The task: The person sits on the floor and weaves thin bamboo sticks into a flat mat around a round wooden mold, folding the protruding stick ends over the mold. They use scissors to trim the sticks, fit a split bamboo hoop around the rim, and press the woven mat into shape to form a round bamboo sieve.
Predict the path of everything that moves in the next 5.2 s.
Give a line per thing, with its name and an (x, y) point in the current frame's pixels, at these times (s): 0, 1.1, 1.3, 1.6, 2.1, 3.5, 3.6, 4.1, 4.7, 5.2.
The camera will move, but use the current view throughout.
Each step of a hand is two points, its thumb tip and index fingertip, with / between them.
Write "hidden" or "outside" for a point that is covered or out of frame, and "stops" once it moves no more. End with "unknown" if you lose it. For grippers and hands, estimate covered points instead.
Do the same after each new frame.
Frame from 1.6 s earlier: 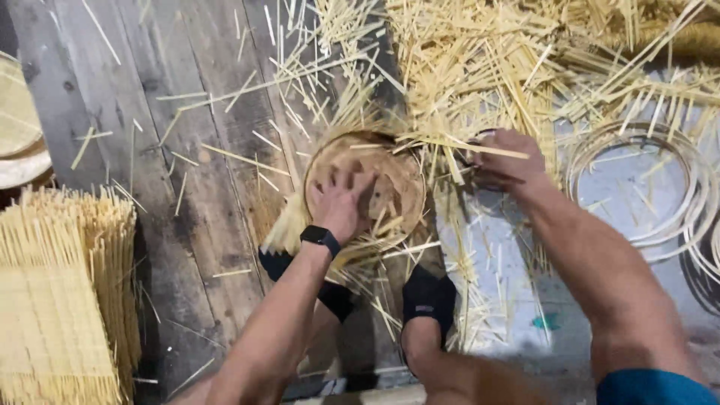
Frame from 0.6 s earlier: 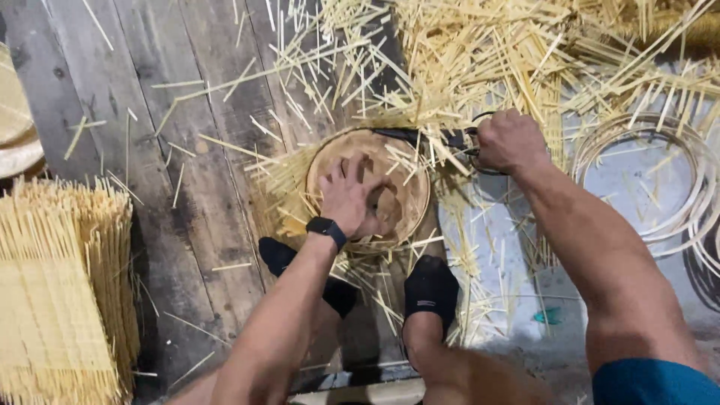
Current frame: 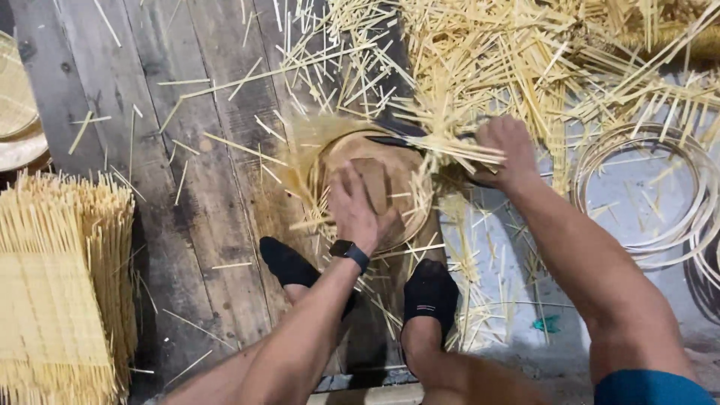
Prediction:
large black scissors: (444, 146) (441, 142) (442, 147) (431, 150) (426, 140) (416, 148) (420, 153) (519, 106) (518, 114) (518, 114)
round wooden mold: (371, 189) (368, 196) (366, 201) (356, 198) (358, 191) (362, 202) (361, 204) (372, 204) (372, 204) (378, 214)
round woven bamboo sieve: (371, 189) (368, 196) (366, 201) (356, 198) (358, 191) (362, 202) (361, 204) (372, 204) (372, 204) (378, 214)
left hand: (396, 207)/(345, 159) (368, 225)/(380, 162) (376, 212)/(387, 167) (376, 232)/(380, 171) (396, 190)/(326, 161) (374, 241)/(388, 177) (368, 242)/(388, 184) (369, 185)/(363, 153) (399, 144)/(367, 126) (329, 191)/(325, 197)
right hand: (472, 154)/(483, 141) (457, 152)/(471, 144) (465, 161)/(482, 149) (457, 149)/(469, 144) (456, 154)/(471, 143) (453, 167)/(462, 146) (468, 169)/(473, 151) (485, 145)/(534, 137) (433, 192)/(440, 198) (439, 213)/(444, 211)

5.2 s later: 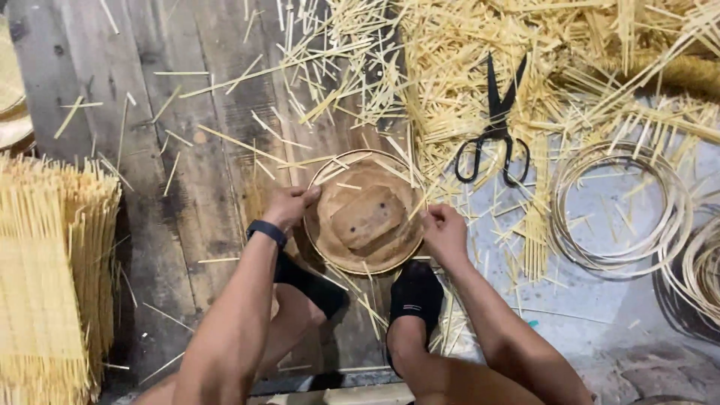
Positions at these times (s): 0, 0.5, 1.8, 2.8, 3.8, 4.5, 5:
round wooden mold: (363, 211) (361, 201) (370, 206) (391, 232) (327, 193) (327, 193) hidden
round woven bamboo sieve: (363, 211) (361, 200) (340, 171) outside outside hidden hidden
woven bamboo mat: (39, 281) (39, 281) (39, 281) (39, 281) outside outside (337, 180)
woven bamboo mat: hidden hidden hidden hidden hidden (15, 223) (65, 230)
left hand: (315, 188)/(310, 195) (311, 218)/(328, 215) (307, 167)/(316, 167) (351, 195)/(365, 202) (49, 285)/(46, 276) outside (336, 257)/(329, 230)
right hand: (421, 214)/(426, 213) (416, 229)/(413, 234) (400, 201)/(387, 191) (443, 227)/(414, 223) (395, 231)/(384, 242) (428, 211)/(413, 213) (433, 205)/(436, 197)

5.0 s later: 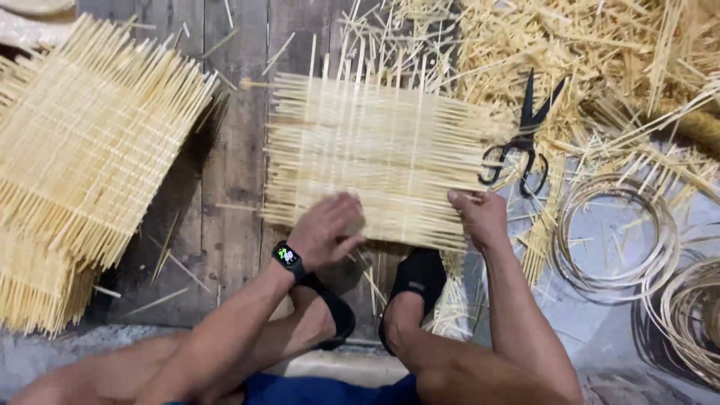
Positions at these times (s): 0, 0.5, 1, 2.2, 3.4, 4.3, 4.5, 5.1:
split bamboo hoop: hidden hidden hidden (414, 90) (378, 122) (388, 177) (380, 152) (379, 160)
left hand: (356, 230)/(353, 204) (344, 193)/(314, 166) (360, 208)/(383, 176) (306, 82)/(329, 79) (292, 126)/(308, 135) (309, 144)/(321, 156) (311, 145)/(313, 151) (322, 156)/(316, 150)
right hand: (451, 199)/(453, 193) (413, 200)/(438, 173) (414, 194)/(440, 169) (485, 156)/(479, 144) (457, 152)/(461, 127) (462, 127)/(452, 152) (443, 153)/(445, 149) (444, 160)/(448, 154)

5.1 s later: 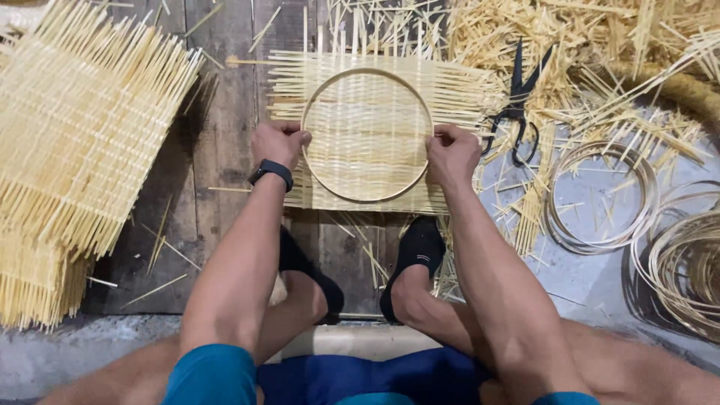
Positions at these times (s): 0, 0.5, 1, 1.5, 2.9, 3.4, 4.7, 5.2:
woven bamboo mat: (369, 133) (369, 133) (369, 133) (378, 121) (368, 145) (369, 152) (382, 119) (395, 110)
split bamboo hoop: (367, 135) (369, 140) (364, 147) (376, 135) (368, 145) (369, 150) (383, 123) (390, 112)
left hand: (306, 132)/(299, 126) (308, 141)/(304, 137) (304, 144)/(298, 138) (367, 65)/(367, 63) (372, 62)/(355, 86) (329, 48)/(324, 44) (379, 182)/(404, 163) (413, 149)/(412, 93)
right hand: (433, 133)/(437, 127) (431, 139)/(436, 137) (428, 148)/(433, 145) (338, 196)/(344, 144) (411, 79)/(406, 106) (344, 51)/(345, 67) (483, 148)/(490, 147) (485, 146)/(518, 135)

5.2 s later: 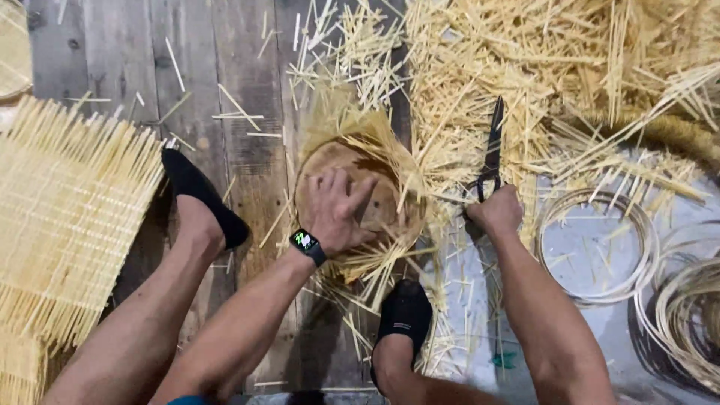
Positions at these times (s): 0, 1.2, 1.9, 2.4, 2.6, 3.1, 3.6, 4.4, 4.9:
large black scissors: (491, 163) (450, 190) (442, 168) (439, 169) (429, 161) (419, 155) (439, 162) (441, 169) (436, 166)
round wooden mold: (354, 197) (360, 195) (365, 196) (362, 200) (364, 195) (369, 198) (388, 195) (377, 203) (367, 196)
woven bamboo mat: (358, 197) (360, 191) (365, 196) (362, 200) (364, 195) (369, 198) (388, 195) (377, 203) (367, 196)
split bamboo hoop: (354, 199) (360, 197) (365, 196) (362, 200) (364, 195) (369, 198) (388, 195) (377, 203) (367, 196)
left hand: (380, 232)/(375, 178) (380, 178)/(327, 158) (400, 218)/(375, 174) (397, 205)/(356, 173) (394, 192)/(335, 163) (396, 216)/(365, 160) (391, 223)/(414, 171) (371, 209)/(395, 174) (397, 217)/(381, 175)
right hand: (471, 206)/(505, 192) (465, 204)/(480, 209) (455, 191)/(472, 186) (462, 179)/(474, 179) (455, 171)/(470, 168) (462, 173)/(466, 170) (470, 174)/(478, 181) (459, 169)/(466, 166) (453, 177)/(465, 175)

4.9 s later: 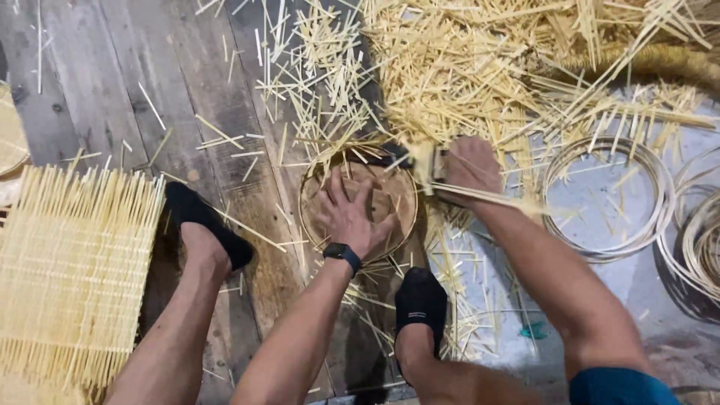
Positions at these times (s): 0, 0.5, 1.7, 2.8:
large black scissors: (422, 163) hidden (439, 160) (478, 171)
round wooden mold: (359, 205) (359, 208) (359, 209) (367, 223)
woven bamboo mat: (359, 205) (359, 208) (359, 209) (367, 223)
split bamboo hoop: (359, 205) (359, 208) (359, 209) (367, 223)
left hand: (393, 221)/(370, 181) (393, 218)/(373, 179) (364, 242)/(385, 191) (362, 158)/(353, 166)
right hand: (445, 170)/(458, 165) (455, 162)/(460, 163) (470, 180)/(481, 174) (447, 216)/(463, 209)

